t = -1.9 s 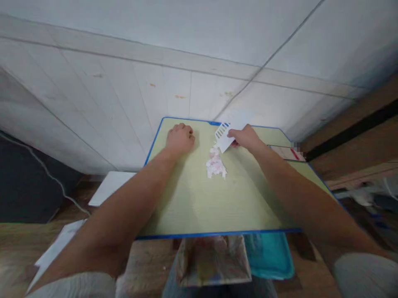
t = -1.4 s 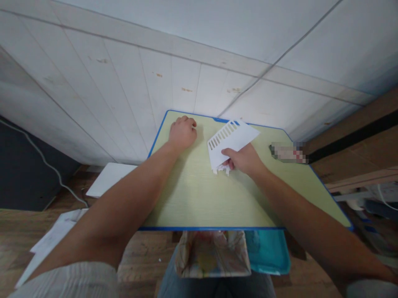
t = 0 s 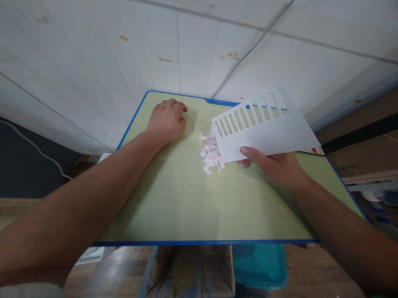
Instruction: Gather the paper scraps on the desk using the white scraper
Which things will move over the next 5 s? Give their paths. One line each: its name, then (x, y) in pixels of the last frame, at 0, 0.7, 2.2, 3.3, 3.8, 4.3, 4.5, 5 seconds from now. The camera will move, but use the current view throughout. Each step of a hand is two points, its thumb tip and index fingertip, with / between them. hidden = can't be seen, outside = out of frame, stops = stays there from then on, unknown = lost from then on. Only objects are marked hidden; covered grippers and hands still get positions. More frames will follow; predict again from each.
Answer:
white slotted plastic scraper: (267, 130) (279, 129) (308, 180) (306, 193) (313, 182) (277, 159) (276, 166) (274, 157)
small paper scrap: hidden (231, 170) (250, 193) (261, 227) hidden hidden hidden hidden
left hand: (180, 119)/(187, 112) (180, 117)/(184, 112) (168, 139)/(170, 133) (171, 145)/(171, 135) (184, 176)/(185, 161) (192, 135)/(192, 124) (195, 133)/(198, 123) (192, 134)/(195, 133)
right hand: (235, 147)/(247, 160) (242, 152)/(256, 164) (280, 184)/(279, 200) (283, 202)/(289, 187) (289, 189)/(290, 185) (251, 169)/(250, 177) (249, 176)/(251, 190) (244, 165)/(244, 174)

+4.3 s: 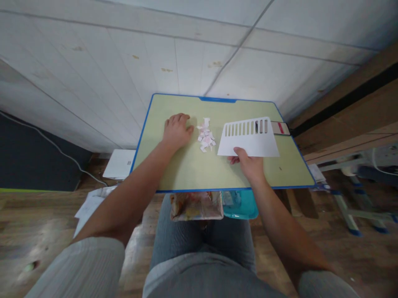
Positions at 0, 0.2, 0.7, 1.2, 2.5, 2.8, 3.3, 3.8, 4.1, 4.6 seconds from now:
white slotted plastic scraper: (249, 138) (248, 143) (247, 137) (242, 133) (247, 134) (246, 134) (246, 133) (251, 136) (250, 138) (257, 141)
left hand: (190, 127)/(189, 118) (193, 125)/(194, 117) (190, 126)/(192, 125) (186, 138)/(186, 139) (192, 134)/(191, 124) stops
right hand: (232, 147)/(232, 153) (232, 152)/(234, 162) (228, 145)/(229, 151) (226, 141)/(227, 146) (232, 141)/(233, 146) (231, 141)/(232, 146) (230, 139)/(233, 146) (233, 145)/(236, 150) (233, 146)/(235, 151) (239, 147)/(241, 155)

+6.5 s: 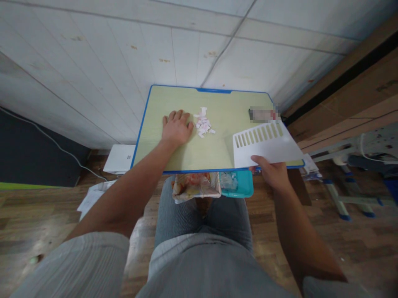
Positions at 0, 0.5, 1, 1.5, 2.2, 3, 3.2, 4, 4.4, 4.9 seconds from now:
white slotted plastic scraper: (265, 145) (252, 129) (231, 132) (242, 134) (229, 140) (230, 139) (226, 141) (227, 144) (242, 138) (231, 144)
right hand: (249, 156)/(256, 165) (245, 137)/(249, 128) (232, 140)/(231, 131) (225, 142)/(226, 152) (216, 151)/(221, 163) (217, 148)/(219, 159) (213, 152)/(217, 163) (215, 154)/(221, 161) (226, 147)/(230, 155) (217, 156)/(220, 167)

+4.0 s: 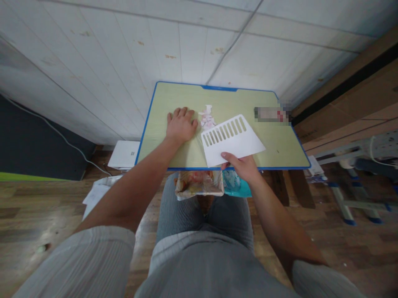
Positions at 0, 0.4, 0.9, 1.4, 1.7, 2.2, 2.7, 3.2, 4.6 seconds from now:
white slotted plastic scraper: (231, 142) (246, 136) (235, 142) (250, 134) (248, 132) (239, 140) (238, 143) (239, 132) (221, 140)
right hand: (219, 152)/(224, 159) (230, 145)/(233, 154) (220, 153)/(223, 165) (233, 140)/(236, 150) (231, 139)/(234, 145) (222, 150)/(229, 157) (223, 153)/(228, 159) (223, 139)/(227, 147) (206, 151)/(212, 156)

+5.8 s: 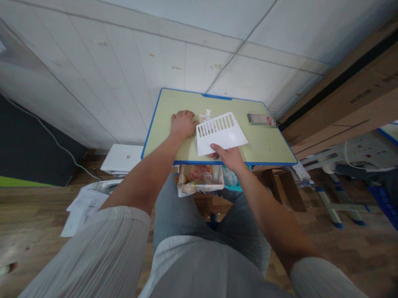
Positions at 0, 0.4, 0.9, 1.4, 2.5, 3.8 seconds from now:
white slotted plastic scraper: (220, 135) (219, 136) (219, 137) (239, 132) (239, 107) (239, 109)
left hand: (195, 121)/(195, 117) (194, 122)/(194, 118) (194, 121)/(193, 118) (193, 122)/(191, 117) (189, 112)/(194, 109) (188, 113)/(194, 111)
right hand: (208, 144)/(212, 146) (208, 147)/(211, 149) (209, 148)/(210, 147) (227, 137)/(226, 139) (224, 118)/(230, 127) (224, 118)/(230, 127)

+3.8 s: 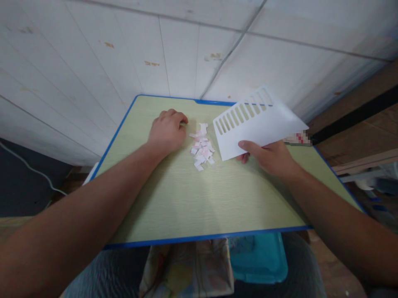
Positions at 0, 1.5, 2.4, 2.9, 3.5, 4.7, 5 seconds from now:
white slotted plastic scraper: (258, 125) (228, 165) (265, 123) (244, 142) (242, 138) stops
right hand: (232, 141)/(242, 153) (216, 207)/(226, 215) (234, 147)/(247, 160) (222, 169)/(236, 179) (220, 164)/(234, 176) (217, 154)/(232, 173) (217, 158)/(232, 173)

